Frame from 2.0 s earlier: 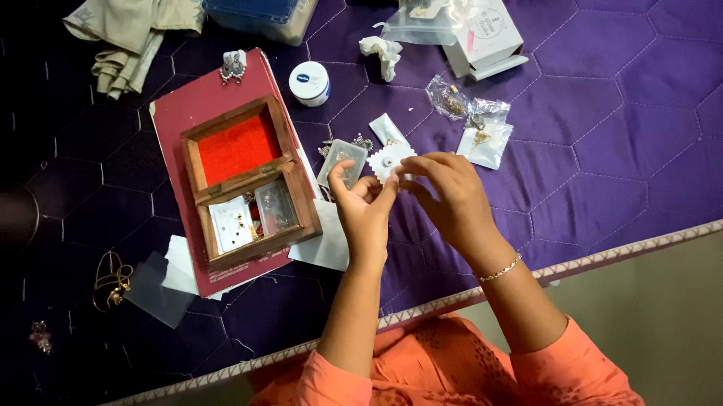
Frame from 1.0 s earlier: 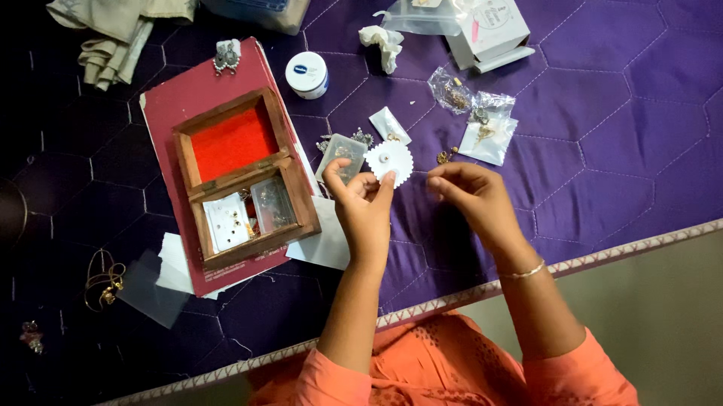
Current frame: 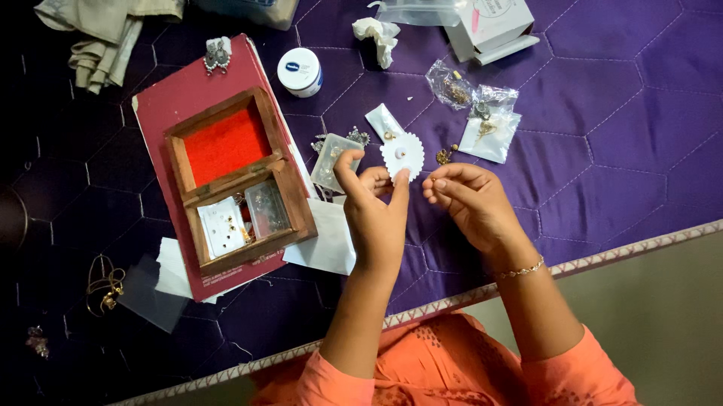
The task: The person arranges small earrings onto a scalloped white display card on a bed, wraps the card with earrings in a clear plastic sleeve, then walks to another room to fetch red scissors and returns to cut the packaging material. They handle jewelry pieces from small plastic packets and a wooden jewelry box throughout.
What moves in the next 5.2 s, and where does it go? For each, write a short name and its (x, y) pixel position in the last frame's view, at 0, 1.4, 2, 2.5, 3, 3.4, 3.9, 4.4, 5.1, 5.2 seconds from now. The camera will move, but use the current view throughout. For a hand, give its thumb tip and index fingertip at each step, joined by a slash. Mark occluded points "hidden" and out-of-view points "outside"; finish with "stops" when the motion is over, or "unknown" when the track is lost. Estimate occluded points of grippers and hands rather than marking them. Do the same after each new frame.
scalloped white display card: (402, 157) (411, 156) (413, 155) (423, 154) (428, 154) stops
small gold stud earring: (432, 179) (419, 171) (421, 170) (428, 167) (430, 167) (430, 166) (434, 166) hidden hidden hidden
left hand: (405, 173)/(363, 150) (414, 175)/(375, 146) (415, 175)/(379, 147) (425, 176)/(390, 150) (431, 176)/(395, 149) (431, 174)/(394, 147) (432, 175)/(399, 148) (431, 175)/(401, 151) (432, 174)/(406, 151) (431, 173)/(409, 150)

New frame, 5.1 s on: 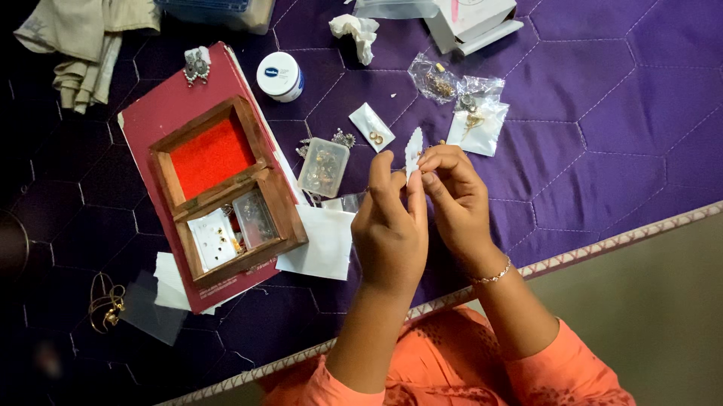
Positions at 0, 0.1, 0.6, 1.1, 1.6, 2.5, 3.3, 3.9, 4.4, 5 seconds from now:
scalloped white display card: (413, 152) (414, 152) (424, 152) (414, 154) (350, 170) (277, 195) (211, 283) (256, 232) (268, 208) (261, 225)
left hand: (417, 174)/(386, 152) (415, 172)/(389, 152) (424, 180)/(406, 158) (420, 200)/(399, 178) (355, 198)/(319, 183) (292, 202)/(261, 188) (238, 280)/(204, 255) (265, 243)/(237, 221) (279, 220)/(243, 200) (275, 234)/(245, 219)
right hand: (422, 177)/(421, 170) (422, 177)/(421, 169) (427, 171)/(426, 168) (421, 168)/(414, 189) (361, 158)/(372, 198) (300, 230)/(286, 218) (213, 331)/(193, 308) (253, 258)/(268, 250) (292, 254)/(274, 237) (269, 262)/(268, 250)

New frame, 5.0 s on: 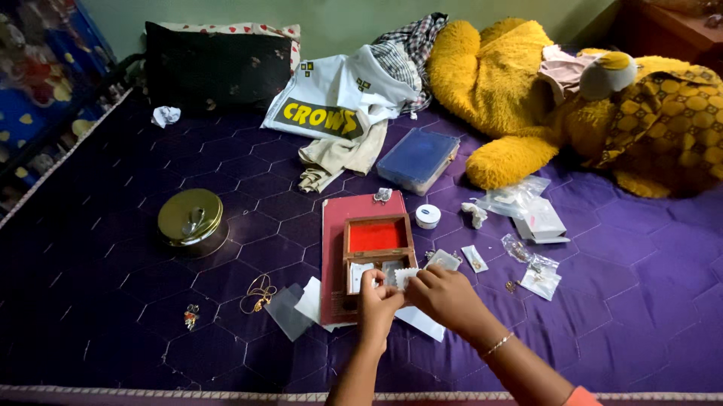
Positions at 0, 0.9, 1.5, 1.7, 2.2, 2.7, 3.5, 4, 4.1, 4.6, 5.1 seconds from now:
scalloped white display card: (407, 279) (399, 288) (405, 285) (404, 284) (409, 287) (416, 288) (423, 293) (432, 292) (439, 296) (476, 293) (491, 296)
left hand: (402, 293)/(387, 277) (394, 299)/(375, 280) (397, 298)/(377, 279) (397, 298)/(377, 279) (398, 298)/(394, 283) (414, 305)/(410, 288) (416, 306)/(408, 277) (431, 309)/(410, 280) (442, 317)/(424, 281) (462, 323)/(444, 291) (469, 323)/(454, 294)
right hand: (412, 297)/(417, 288) (420, 304)/(406, 290) (409, 304)/(408, 296) (412, 304)/(405, 296) (420, 292)/(419, 279) (422, 291)/(422, 284) (426, 293)/(432, 286) (447, 301)/(449, 288) (450, 306)/(452, 291) (485, 301)/(492, 284) (503, 303)/(509, 287)

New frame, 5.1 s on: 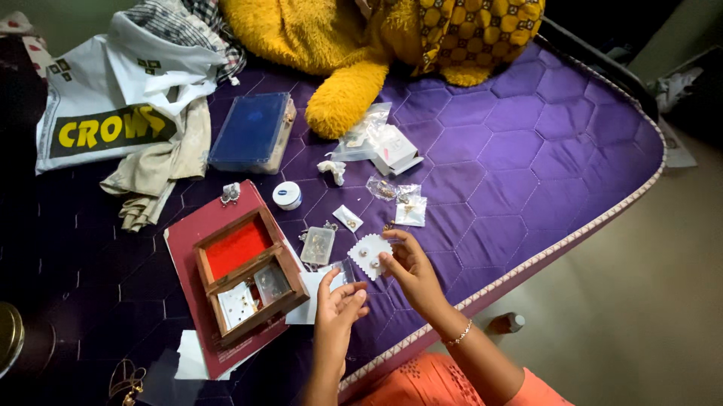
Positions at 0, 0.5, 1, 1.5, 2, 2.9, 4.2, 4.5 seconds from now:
scalloped white display card: (369, 255) (371, 256) (371, 256) (372, 254) (367, 262) (335, 283) (389, 270) (393, 266)
small gold stud earring: hidden hidden hidden hidden hidden (342, 276) (394, 267) (398, 263)
left hand: (360, 292)/(340, 268) (357, 293)/(342, 271) (357, 294)/(358, 280) (358, 294)/(358, 279) (352, 291)/(346, 273) (334, 294)/(331, 280) (382, 282)/(368, 267) (391, 297)/(382, 277)
right hand: (382, 257)/(383, 236) (384, 256)/(384, 236) (385, 258)/(385, 237) (383, 259)/(385, 238) (378, 270)/(379, 256) (395, 279)/(390, 266) (402, 267)/(399, 247) (405, 263)/(403, 242)

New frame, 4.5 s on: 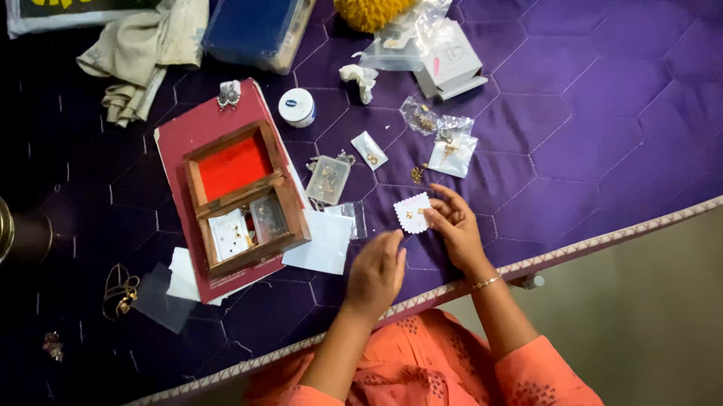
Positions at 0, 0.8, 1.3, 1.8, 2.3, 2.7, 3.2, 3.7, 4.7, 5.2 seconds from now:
scalloped white display card: (413, 213) (416, 213) (415, 214) (391, 214) (385, 226) (388, 225) (404, 211) (408, 192) (395, 194) (421, 183)
clear plastic sleeve with white strip: (348, 218) (344, 215) (359, 202) (383, 231) (386, 236) (382, 234) (369, 224) (376, 233) (392, 236) (390, 238)
small gold stud earring: (420, 211) (422, 210) (421, 212) (397, 211) (393, 221) (395, 219) (410, 212) (407, 208) (401, 201) (407, 197)
left hand: (404, 252)/(399, 232) (357, 219)/(355, 203) (344, 207)/(346, 198) (384, 248)/(366, 208) (386, 252)/(367, 211) (380, 248)/(353, 203) (368, 235)/(363, 218) (377, 245)/(356, 204) (381, 238)/(363, 203) (382, 240)/(362, 207)
right hand: (429, 212)/(432, 186) (433, 209)/(433, 189) (432, 211)/(431, 192) (410, 217)/(413, 195) (402, 225)/(412, 189) (404, 225)/(408, 195) (419, 220)/(413, 212) (402, 232)/(414, 198) (398, 246)/(400, 210) (416, 220)/(426, 192)

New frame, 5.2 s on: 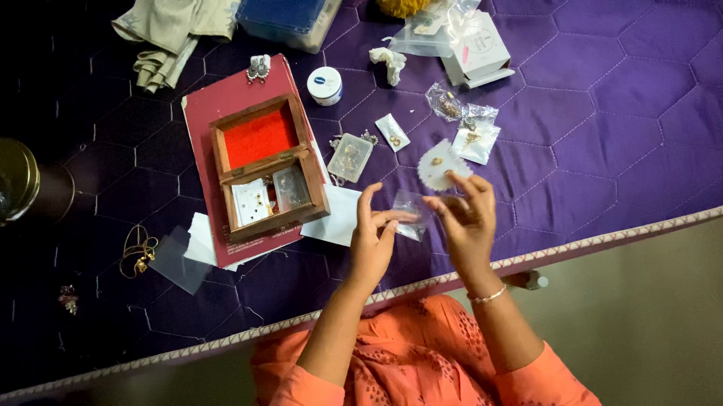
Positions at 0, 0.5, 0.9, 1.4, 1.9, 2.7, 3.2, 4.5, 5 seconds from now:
scalloped white display card: (442, 166) (425, 169) (430, 170) (451, 157) (444, 157) (442, 156) (449, 153) (439, 180) (435, 183)
clear plastic sleeve with white strip: (408, 215) (409, 218) (414, 216) (420, 223) (423, 216) (421, 230) (426, 234) (418, 226) (420, 230)
small gold stud earring: (427, 179) (432, 177) (437, 176) (457, 163) hidden hidden hidden (450, 185) (446, 190)
left hand: (397, 221)/(381, 186) (403, 220)/(382, 184) (409, 218)/(392, 187) (398, 229)/(395, 201) (413, 209)/(422, 211) (416, 216)/(413, 197) (436, 244)/(439, 201) (417, 247)/(412, 180) (420, 248)/(415, 186)
right hand: (433, 202)/(446, 175) (420, 214)/(432, 177) (427, 207)/(439, 179) (453, 191)/(463, 165) (455, 192)/(456, 165) (452, 192)/(454, 165) (457, 192)/(459, 161) (453, 193)/(459, 166) (451, 197)/(452, 168)

